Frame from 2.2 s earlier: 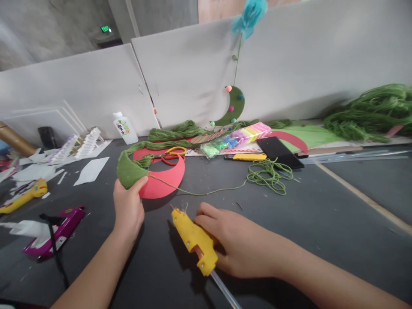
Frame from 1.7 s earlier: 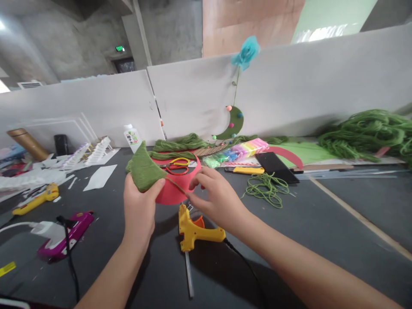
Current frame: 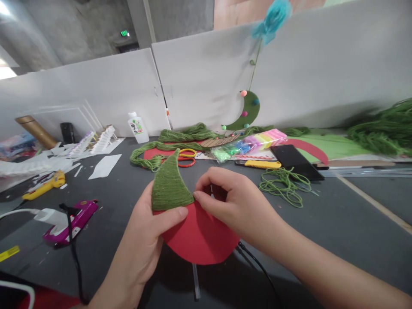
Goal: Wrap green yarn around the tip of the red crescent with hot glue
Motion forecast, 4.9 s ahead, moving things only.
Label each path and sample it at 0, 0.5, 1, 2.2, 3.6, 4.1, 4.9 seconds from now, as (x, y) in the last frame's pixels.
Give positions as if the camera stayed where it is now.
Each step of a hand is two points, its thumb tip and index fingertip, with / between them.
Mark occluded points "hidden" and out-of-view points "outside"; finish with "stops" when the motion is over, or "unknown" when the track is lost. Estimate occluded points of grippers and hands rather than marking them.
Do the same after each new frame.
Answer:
red crescent partly wrapped in green yarn: (192, 225) (192, 220) (197, 223) (196, 230) (189, 214) stops
left hand: (191, 203)/(178, 179) (187, 199)/(173, 177) (195, 204)/(181, 181) (191, 200)/(184, 184) (189, 200)/(172, 175) (190, 200)/(171, 174) (190, 206)/(174, 178)
right hand: (200, 193)/(200, 200) (202, 199)/(193, 189) (195, 195)/(194, 202) (194, 198)/(191, 203) (199, 200)/(206, 216) (199, 202)/(206, 214) (198, 197)/(206, 214)

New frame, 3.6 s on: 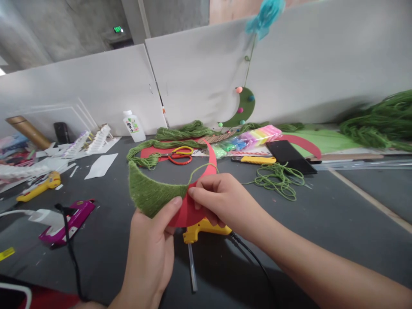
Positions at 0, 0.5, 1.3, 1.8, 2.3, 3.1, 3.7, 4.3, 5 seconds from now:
red crescent partly wrapped in green yarn: (184, 209) (186, 209) (186, 209) (192, 213) (196, 231) (175, 233) (175, 249) (203, 189) (179, 218)
loose strand of green yarn: (278, 179) (279, 180) (279, 180) (285, 177) (283, 181) (294, 174) (294, 174) (294, 174) (269, 177)
left hand: (184, 196)/(167, 171) (185, 196)/(166, 171) (185, 201)/(170, 174) (181, 196)/(174, 175) (186, 205)/(179, 189) (166, 198)/(170, 173) (163, 197)/(168, 179) (153, 174)/(162, 178) (168, 188)/(177, 182)
right hand: (194, 195)/(200, 210) (194, 197)/(200, 208) (193, 192)/(201, 208) (203, 176)/(199, 179) (194, 204)/(195, 209) (212, 189)/(200, 176) (188, 172)/(183, 184) (184, 193)/(176, 181) (203, 176)/(191, 172)

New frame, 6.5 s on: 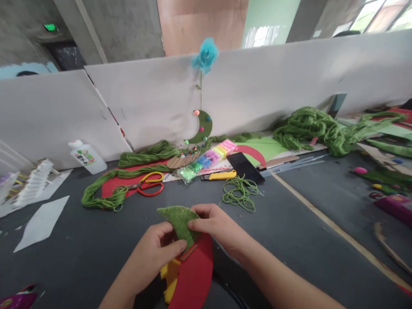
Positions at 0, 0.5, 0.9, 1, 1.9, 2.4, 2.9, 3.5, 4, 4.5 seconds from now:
red crescent partly wrapped in green yarn: (196, 261) (196, 262) (195, 262) (196, 261) (175, 235) (162, 224) (158, 218) (145, 215) (144, 212) (157, 222)
yellow hot glue gun: (171, 275) (171, 275) (171, 275) (171, 275) (171, 275) (171, 275) (171, 275) (166, 268) (174, 271) (190, 209)
left hand: (189, 240)/(193, 235) (186, 240)/(189, 238) (187, 239)/(190, 240) (187, 239)/(189, 240) (163, 215)/(161, 221) (149, 208)/(144, 215) (142, 204)/(135, 212) (126, 204)/(121, 208) (124, 203)/(120, 208) (138, 207)/(131, 214)
right hand: (189, 224)/(189, 226) (189, 224)/(189, 225) (189, 224)/(189, 224) (188, 222)/(188, 225) (201, 196)/(206, 211) (183, 246)/(177, 249) (186, 235)/(175, 230) (186, 269)/(177, 258) (199, 281)/(183, 263) (193, 232)/(183, 219)

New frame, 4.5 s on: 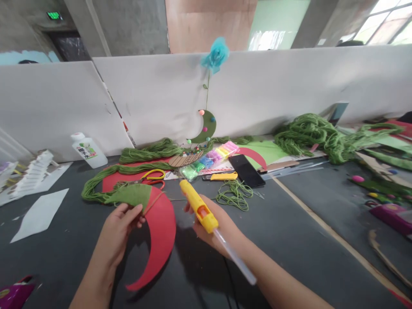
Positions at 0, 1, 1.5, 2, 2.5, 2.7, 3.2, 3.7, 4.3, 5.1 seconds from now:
red crescent partly wrapped in green yarn: (161, 219) (180, 229) (178, 219) (170, 217) (172, 219) (173, 218) (180, 243) (187, 253) (187, 256) (188, 243)
yellow hot glue gun: (200, 208) (197, 204) (198, 204) (196, 217) (198, 215) (202, 210) (208, 201) (212, 204) (209, 200) (209, 200)
left hand: (143, 203)/(136, 210) (168, 212)/(164, 220) (162, 209)/(158, 213) (155, 205)/(154, 208) (155, 205)/(153, 212) (156, 207)/(155, 213) (172, 227)/(178, 222) (174, 235)/(176, 240) (178, 235)/(185, 235) (178, 228)/(178, 236)
right hand: (198, 231)/(189, 218) (196, 217)/(200, 212) (197, 216)/(200, 212) (185, 228)/(185, 226) (186, 225)/(184, 223) (191, 218)/(191, 218) (192, 214)/(198, 209) (194, 220)/(197, 215) (193, 215)/(198, 211) (193, 210)/(197, 208)

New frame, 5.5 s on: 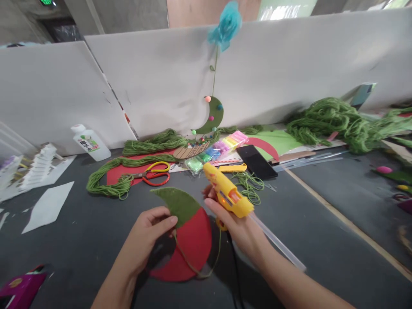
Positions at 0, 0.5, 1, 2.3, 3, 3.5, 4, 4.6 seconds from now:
red crescent partly wrapped in green yarn: (192, 235) (171, 203) (172, 203) (173, 200) (173, 200) (177, 215) (180, 212) (135, 186)
yellow hot glue gun: (228, 192) (200, 230) (199, 233) (200, 230) (200, 229) (197, 227) (193, 225) (178, 252)
left hand: (179, 216)/(176, 227) (157, 200)/(154, 208) (157, 201)/(155, 208) (158, 201)/(157, 208) (158, 203)/(156, 210) (161, 203)/(158, 211) (176, 208)/(176, 213) (126, 192)/(123, 193)
right hand: (206, 199)/(209, 198) (189, 235)/(196, 244) (187, 240)/(198, 247) (191, 235)/(197, 247) (191, 236)/(198, 248) unknown

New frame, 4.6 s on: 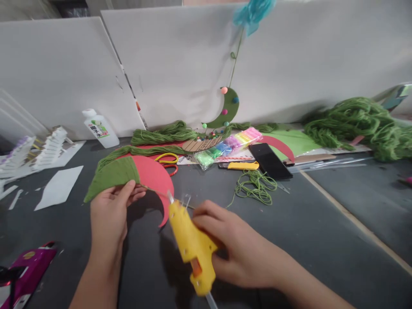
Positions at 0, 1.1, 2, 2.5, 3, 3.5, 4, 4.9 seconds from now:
red crescent partly wrapped in green yarn: (147, 174) (194, 196) (198, 235) (201, 243) (206, 242) (211, 243) (212, 225) (210, 230)
left hand: (137, 180)/(134, 180) (183, 200)/(183, 208) (191, 208)/(186, 217) (192, 208)/(184, 220) (194, 210)/(192, 218) (197, 214)/(201, 210) (205, 217)/(201, 218) (201, 214)/(198, 216)
right hand: (213, 252)/(194, 240) (193, 235)/(195, 227) (199, 237)/(198, 240) (204, 226)/(201, 231) (212, 216)/(209, 221) (215, 210)/(220, 216) (223, 204)/(227, 209) (221, 208)/(224, 213)

